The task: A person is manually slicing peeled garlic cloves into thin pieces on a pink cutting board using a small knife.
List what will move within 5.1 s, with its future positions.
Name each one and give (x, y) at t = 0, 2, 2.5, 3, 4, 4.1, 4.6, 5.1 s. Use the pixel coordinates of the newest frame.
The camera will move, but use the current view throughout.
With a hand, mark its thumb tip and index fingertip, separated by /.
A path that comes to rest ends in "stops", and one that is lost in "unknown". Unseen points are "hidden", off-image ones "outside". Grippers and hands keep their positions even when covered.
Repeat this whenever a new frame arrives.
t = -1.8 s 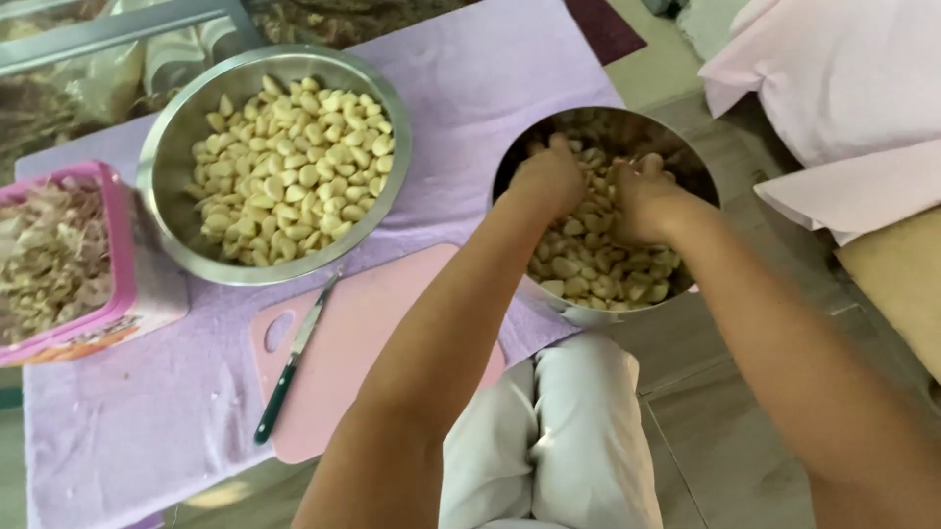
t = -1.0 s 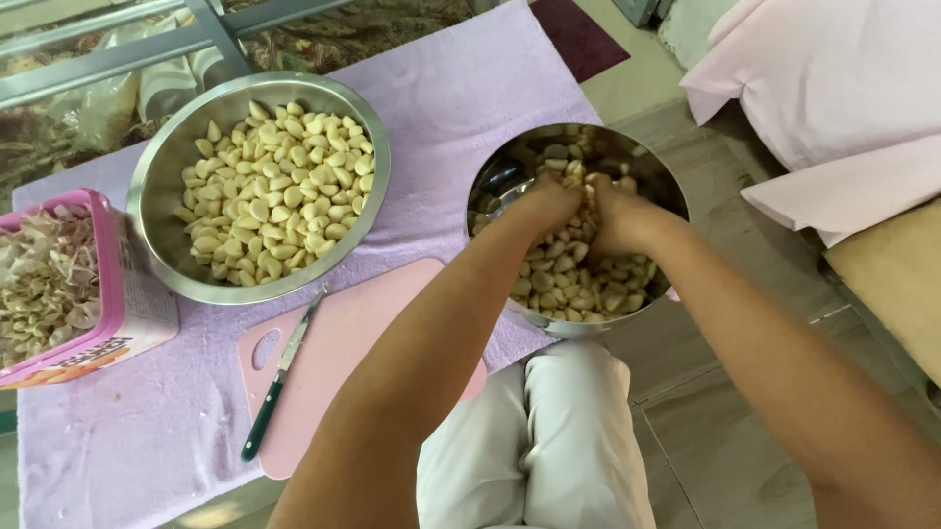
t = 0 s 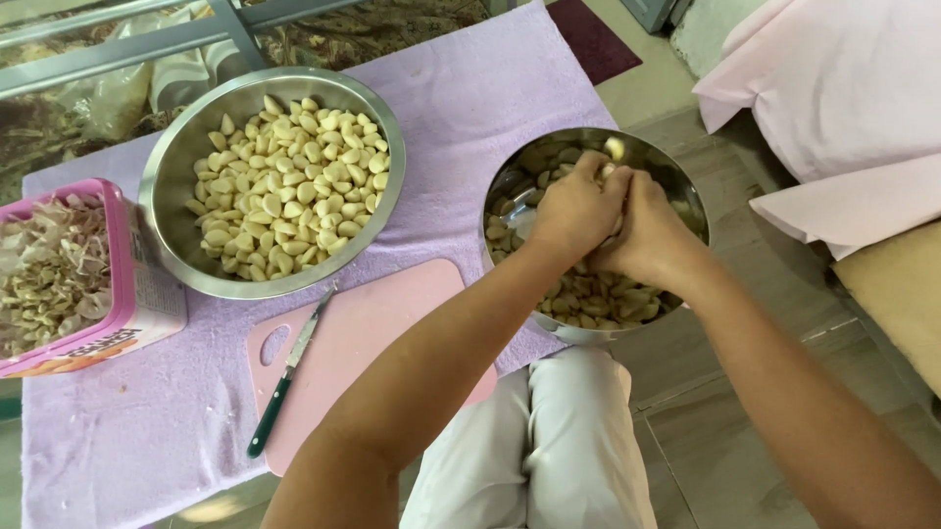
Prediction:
handful of peeled garlic cloves: (609, 198) (382, 302) (383, 297) (402, 299) (392, 311) stops
handful of peeled garlic cloves: hidden hidden hidden hidden (581, 282) (583, 280) (586, 277) (582, 262)
left hand: (630, 168)/(614, 167) (455, 355)/(422, 281) (448, 339)/(415, 281) (456, 347)/(428, 283) (532, 277)/(538, 279) (528, 274)/(539, 278) (567, 258)/(566, 224) (594, 272)/(564, 245)
right hand: (564, 259)/(609, 196) (676, 370)/(683, 403) (695, 108)/(695, 122) unknown

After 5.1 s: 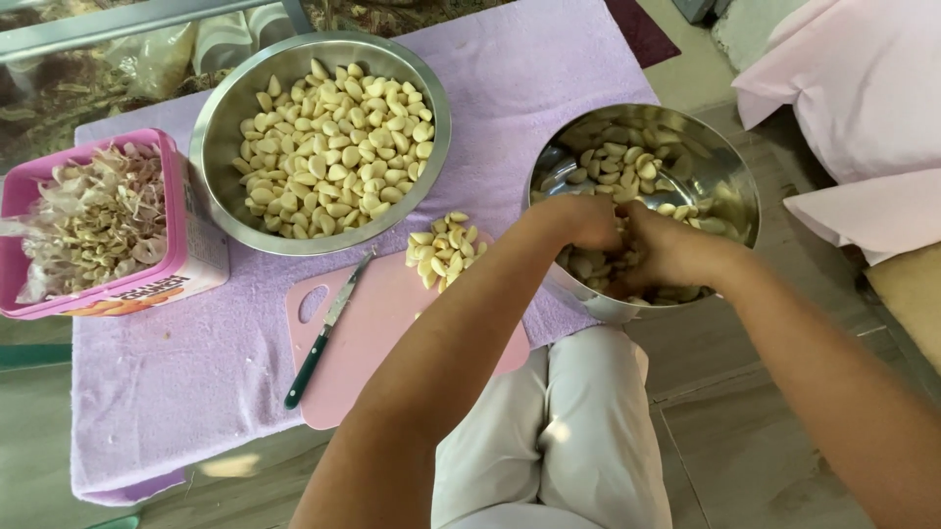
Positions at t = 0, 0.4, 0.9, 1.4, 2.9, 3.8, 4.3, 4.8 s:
small green-handled knife: (328, 329) (328, 329) (328, 329) (328, 329) (328, 329) (328, 325) (340, 337) (343, 362)
handful of peeled garlic cloves: (447, 253) (447, 253) (447, 253) (447, 253) (427, 254) (401, 262) stops
handful of peeled garlic cloves: (620, 238) (624, 230) (640, 213) (500, 204) (426, 243) (384, 265) stops
peeled garlic clove: hidden hidden hidden hidden hidden (409, 305) (409, 305) (371, 339)
left hand: (633, 247)/(601, 222) (654, 220)/(615, 230) (646, 188)/(615, 197) (509, 165)/(495, 175) (447, 295)/(421, 228) (330, 335)/(306, 319) (328, 366)/(326, 343) (325, 415)/(327, 375)
right hand: (608, 293)/(612, 215) (602, 273)/(624, 216) (611, 241)/(619, 196) (483, 247)/(488, 166) (435, 295)/(433, 230) (415, 289)/(403, 272) (420, 274)/(404, 265) (374, 344)/(355, 341)

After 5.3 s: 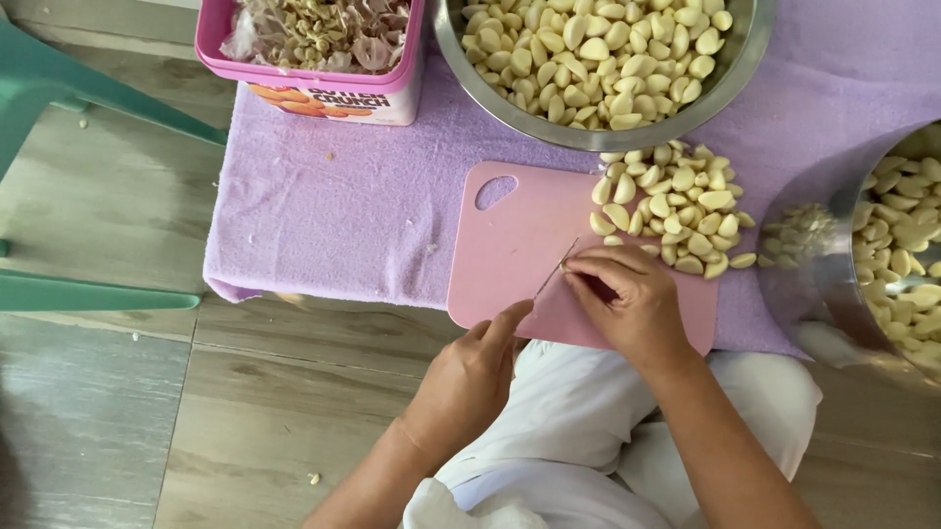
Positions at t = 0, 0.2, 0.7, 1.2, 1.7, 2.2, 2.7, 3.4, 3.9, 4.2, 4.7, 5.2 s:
small green-handled knife: (535, 295) (538, 293) (535, 282) (517, 274) (535, 284) (538, 283) (531, 271) (532, 284) (547, 293) (550, 291) (529, 277) (538, 276)
peeled garlic clove: (568, 266) (569, 269) (605, 281) hidden hidden hidden hidden hidden hidden hidden hidden hidden
peeled garlic clove: (613, 241) (613, 241) (613, 241) (581, 239) (573, 256) (573, 256) (589, 287) (590, 301) stops
peeled garlic clove: hidden hidden hidden hidden hidden hidden (619, 244) (585, 262) (582, 260) (584, 258) hidden hidden
left hand: (509, 345)/(527, 308) (510, 343)/(528, 304) (509, 337)/(522, 294) (493, 320)/(510, 284) (508, 333)/(525, 294) (513, 337)/(530, 292) (504, 332)/(523, 283) (511, 335)/(526, 294) (513, 344)/(538, 302) (505, 348)/(537, 300) (512, 333)/(521, 287) (516, 327)/(528, 285)
right hand: (569, 268)/(570, 261) (570, 268)/(571, 260) (605, 282)/(601, 273) (589, 254)/(577, 239) (575, 269)/(576, 245) (577, 261)/(574, 242) (612, 291)/(597, 277) (590, 267)/(583, 252) (584, 262)/(585, 255) (583, 260)/(585, 253) (616, 274)/(611, 268) (600, 231)/(600, 211)

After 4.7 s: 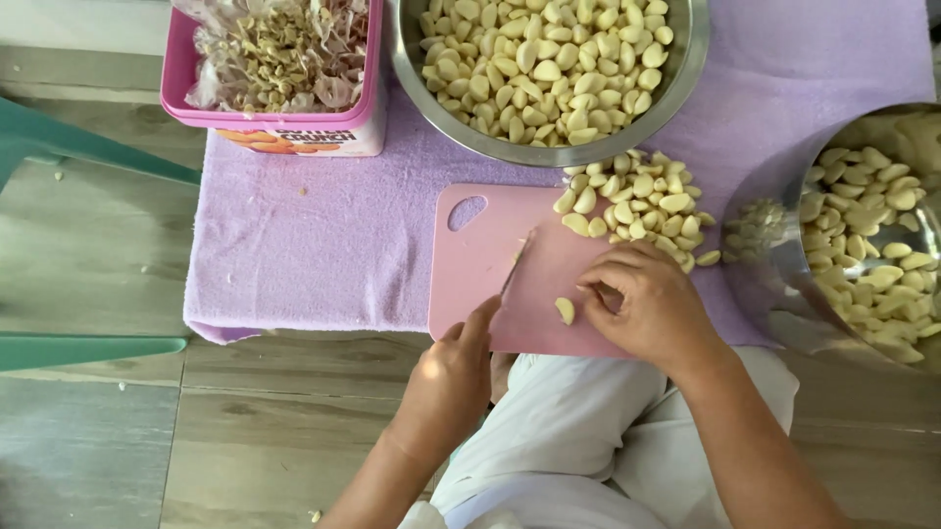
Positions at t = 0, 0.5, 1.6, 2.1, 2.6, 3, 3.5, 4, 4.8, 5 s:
small green-handled knife: (503, 292) (510, 291) (514, 285) (499, 286) (500, 285) (503, 286) (511, 275) (504, 282) stops
peeled garlic clove: (576, 223) (560, 239) (571, 268) stops
peeled garlic clove: hidden hidden (581, 200) (557, 219) (534, 237) (535, 239) (537, 238) (540, 279) stops
left hand: (490, 349)/(495, 304) (495, 343)/(501, 301) (497, 339)/(505, 294) (481, 341)/(492, 298) (483, 339)/(493, 296) (487, 338)/(497, 297) (489, 338)/(504, 286) (484, 333)/(497, 293) (489, 325)/(499, 290) (488, 326)/(501, 289)
right hand: (583, 283)/(578, 277) (565, 242)/(563, 223) (582, 273)/(572, 264) (546, 212)/(556, 205) (535, 243)/(530, 230) (535, 246)/(532, 231) (536, 248)/(533, 233) (573, 288)/(547, 274) (556, 330)/(594, 258) (583, 313)/(595, 255)

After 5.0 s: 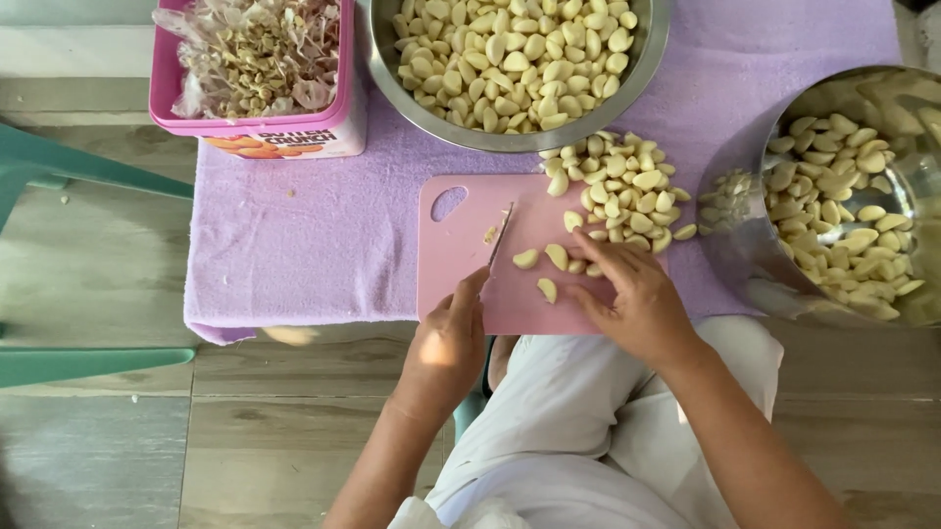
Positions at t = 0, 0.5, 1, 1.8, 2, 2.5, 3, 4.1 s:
small green-handled knife: (490, 264) (487, 274) (526, 271) (533, 258) (518, 245) (519, 246) (536, 245) (515, 254)
peeled garlic clove: (576, 266) (567, 250) (561, 240) (565, 244) (537, 260) (541, 253) (541, 254) hidden
left hand: (475, 307)/(485, 271) (474, 309)/(482, 277) (505, 296)/(507, 278) (497, 288)/(521, 252) (489, 279)/(510, 240) (490, 283)/(503, 237) (505, 280)/(522, 240) (495, 309)/(511, 260)
right hand: (565, 289)/(571, 231) (576, 257)/(568, 240) (532, 258)/(534, 227) (542, 269)/(528, 212) (544, 273)/(526, 210) (551, 272)/(540, 196) (549, 262)/(539, 195) (564, 232)/(562, 224)

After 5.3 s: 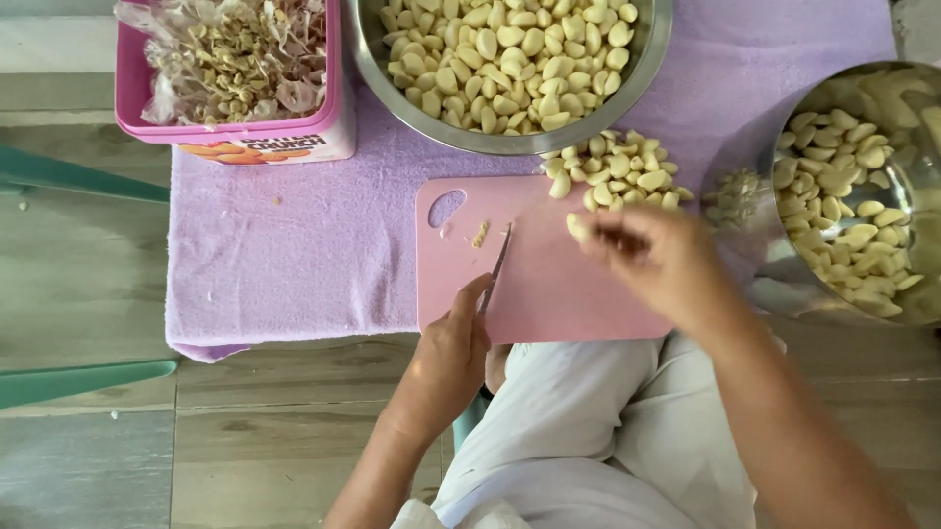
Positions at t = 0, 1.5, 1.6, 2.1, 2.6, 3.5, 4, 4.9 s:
small green-handled knife: (491, 287) (532, 294) (534, 291) (501, 273) (501, 275) (523, 286) (524, 285) (498, 270)
peeled garlic clove: hidden (547, 269) (547, 268) (574, 114) hidden hidden hidden hidden
peeled garlic clove: (560, 185) (560, 185) (560, 185) (560, 185) (555, 201) (548, 252) (549, 250) (563, 260)
left hand: (475, 324)/(489, 283) (497, 365)/(526, 300) (498, 362)/(528, 295) (493, 338)/(495, 284) (484, 339)/(494, 285) (496, 345)/(518, 294) (497, 341)/(518, 295) (476, 338)/(494, 277)
right hand: (599, 249)/(578, 221) (550, 271)/(549, 265) (550, 271)/(548, 264) (592, 151)/(586, 127) (554, 209)/(547, 196) (545, 265)/(551, 245) (546, 261)/(552, 242) (569, 277)/(571, 249)

